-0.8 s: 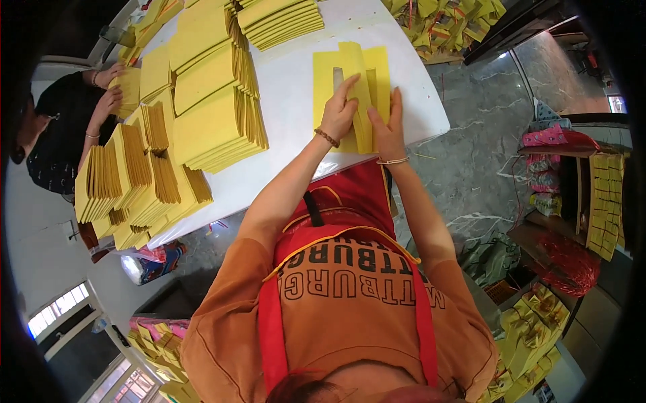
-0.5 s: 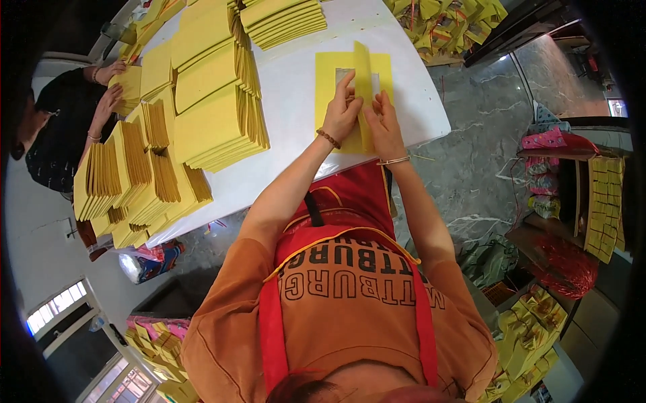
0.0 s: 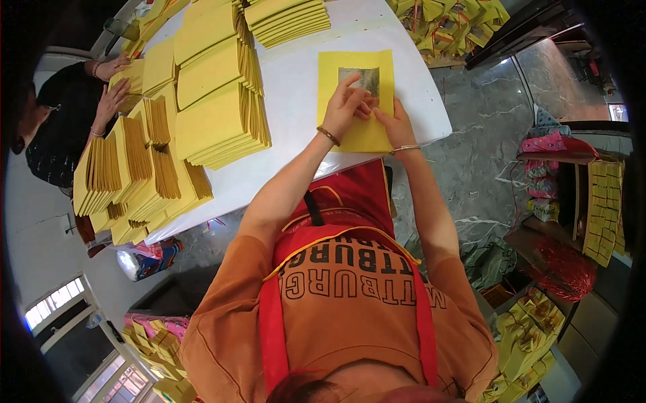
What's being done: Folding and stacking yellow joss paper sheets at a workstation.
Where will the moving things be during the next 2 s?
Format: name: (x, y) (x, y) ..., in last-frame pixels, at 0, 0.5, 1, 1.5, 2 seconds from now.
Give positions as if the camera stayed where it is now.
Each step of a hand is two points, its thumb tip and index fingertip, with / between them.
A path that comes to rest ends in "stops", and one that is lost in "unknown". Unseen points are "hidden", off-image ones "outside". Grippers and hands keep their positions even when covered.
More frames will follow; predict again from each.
bunch of yellow joss paper sheets with silver foil: (356, 99) (360, 101) (359, 112) (359, 121) (361, 111)
left hand: (359, 91)/(357, 76) (307, 105)/(303, 68) (334, 133)/(344, 118) (332, 138)/(338, 123) (326, 110)/(326, 110)
right hand: (375, 107)/(378, 94) (385, 108)/(383, 98) (403, 122)/(407, 104) (390, 138)/(385, 126) (388, 118)/(390, 121)

